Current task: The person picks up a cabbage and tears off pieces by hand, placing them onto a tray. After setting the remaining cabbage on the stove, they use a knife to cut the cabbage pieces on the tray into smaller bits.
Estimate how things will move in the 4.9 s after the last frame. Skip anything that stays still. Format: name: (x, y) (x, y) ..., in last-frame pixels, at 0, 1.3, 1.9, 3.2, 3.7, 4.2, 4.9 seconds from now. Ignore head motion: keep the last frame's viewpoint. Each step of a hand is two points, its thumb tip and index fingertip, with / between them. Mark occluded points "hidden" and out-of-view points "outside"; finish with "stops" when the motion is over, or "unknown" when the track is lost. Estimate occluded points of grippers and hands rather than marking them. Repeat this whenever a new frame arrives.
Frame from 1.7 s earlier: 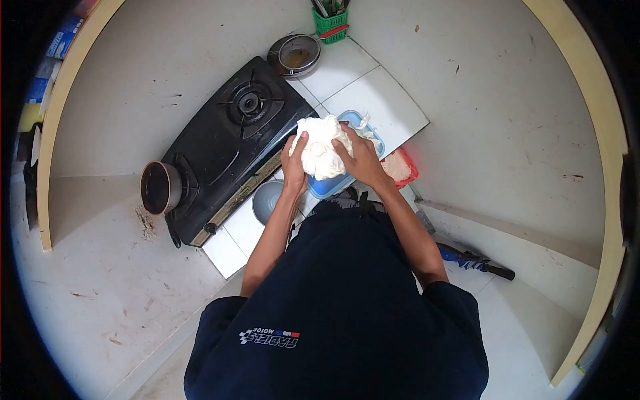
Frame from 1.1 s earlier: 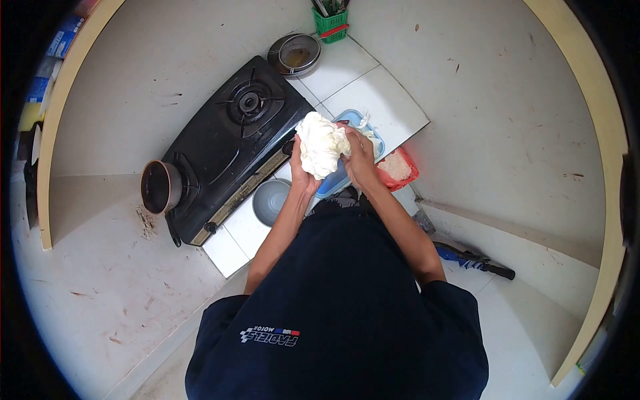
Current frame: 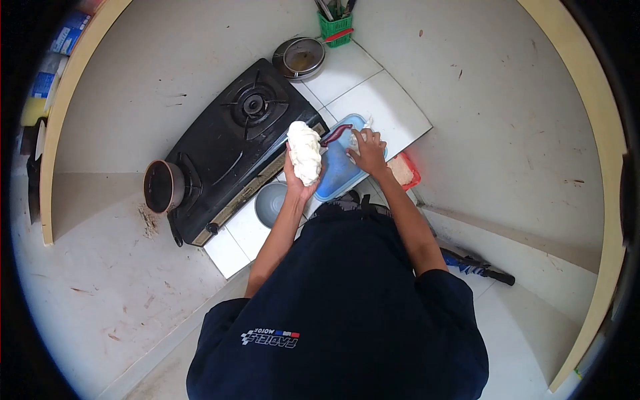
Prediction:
white cabbage head: (305, 152) (334, 169) (331, 169) (331, 171) (328, 165) (318, 161) (323, 147)
torn cabbage leaf piece: hidden hidden hidden hidden (375, 141) (360, 151) hidden
left hand: (285, 146)/(307, 141) (327, 145)/(329, 150) (328, 144)/(334, 152) (323, 142)/(327, 154) (309, 142)/(331, 145) (293, 141)/(327, 141) (289, 135)/(321, 125)
right hand: (349, 150)/(353, 130) (346, 161)/(343, 141) (344, 156)/(349, 144) (348, 155)/(351, 152) (383, 126)/(378, 127) (358, 153)/(358, 145) (346, 151)/(349, 144)

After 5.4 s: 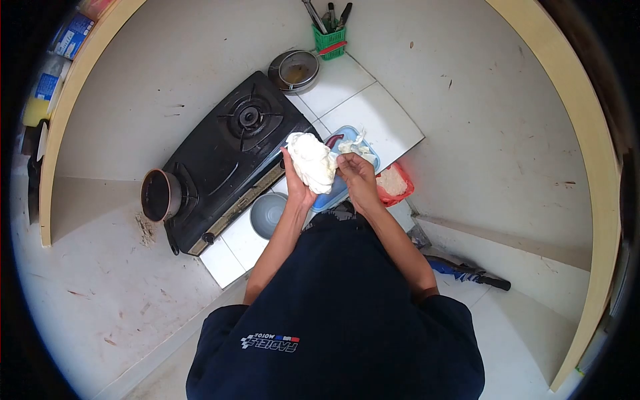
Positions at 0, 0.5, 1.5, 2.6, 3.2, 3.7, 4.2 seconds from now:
white cabbage head: (312, 162) (311, 163) (300, 161) (330, 170) (296, 168) (251, 168) (241, 110)
left hand: (280, 148)/(309, 140) (278, 149)/(307, 140) (276, 156)/(295, 145) (306, 160)/(315, 158) (274, 178)/(296, 170) (237, 178)/(222, 160) (230, 114)/(228, 109)
right hand: (339, 158)/(335, 161) (330, 165)/(331, 165) (375, 142)/(368, 143) (348, 160)/(343, 160) (313, 166)/(313, 147) (285, 163)/(275, 161) (252, 104)/(256, 95)

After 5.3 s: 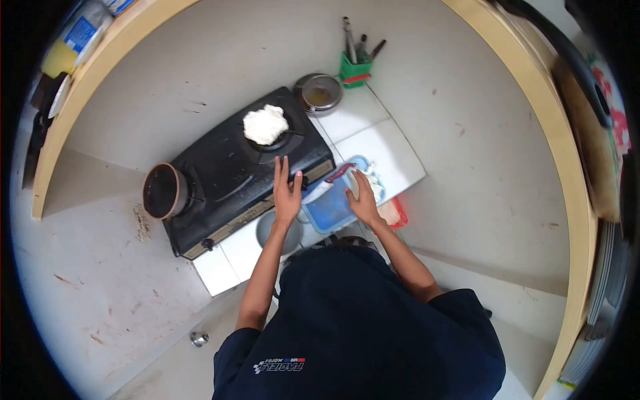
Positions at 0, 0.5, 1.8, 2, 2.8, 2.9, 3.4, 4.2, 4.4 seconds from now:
small white cabbage piece: hidden (377, 173) (367, 158) (365, 166) (369, 177) (370, 179) (373, 187) (381, 189) (383, 188)
left hand: (299, 173)/(287, 156) (354, 218)/(349, 208) (359, 163)/(361, 161) (357, 172)/(357, 166) (353, 190)/(358, 176) (354, 193)/(358, 180) (368, 190)/(368, 186) stops
right hand: (348, 190)/(354, 172) (388, 234)/(390, 221) (392, 226)/(390, 223) (385, 216)/(382, 213) (366, 195)/(371, 184) (367, 194)/(372, 184) (371, 191)/(372, 188) (380, 186)/(376, 189) (386, 185)/(380, 187)

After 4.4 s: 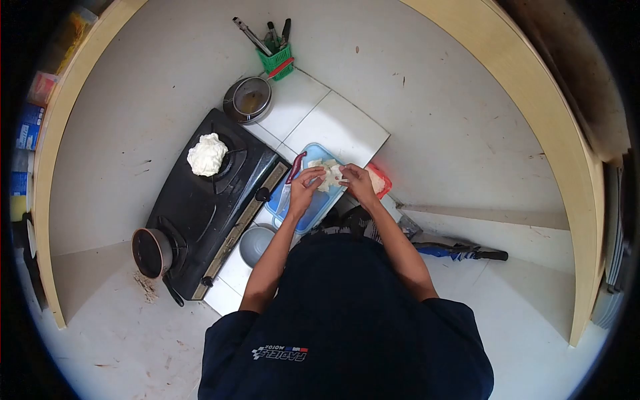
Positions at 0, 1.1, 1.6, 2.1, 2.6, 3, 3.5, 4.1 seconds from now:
small white cabbage piece: (334, 175) (324, 184) (319, 183) (324, 186) stops
right hand: (341, 168)/(337, 171) (333, 180)/(328, 180) (331, 181)/(328, 174) (327, 190)/(324, 179) (329, 187)/(328, 185) (330, 188)/(328, 184) (333, 186)/(331, 185) (333, 193)/(330, 187)

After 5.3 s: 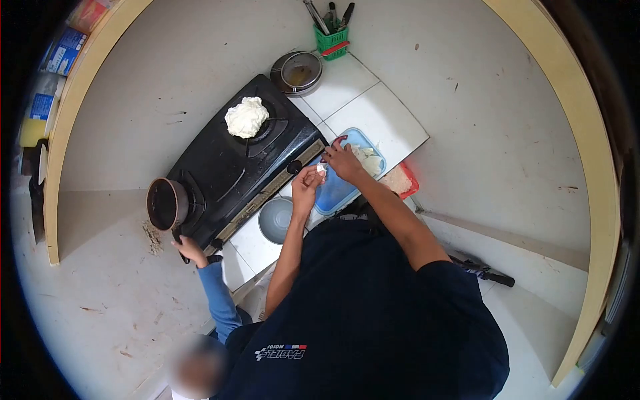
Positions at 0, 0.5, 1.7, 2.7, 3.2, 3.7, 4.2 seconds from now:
knife with dark red handle: (329, 153) (329, 159) (354, 188) (339, 189) (344, 191) (345, 191) (339, 190)
small white cabbage piece: (321, 169) (311, 161) (323, 173) stops
left hand: (323, 172)/(322, 167) (313, 166)/(310, 159) (323, 179)/(323, 173) stops
right hand: (332, 163)/(326, 157) (336, 162)/(328, 156) (355, 195)/(362, 193) (339, 195)/(348, 191) (344, 199)/(351, 195) (344, 199)/(352, 194) (339, 197)/(348, 193)

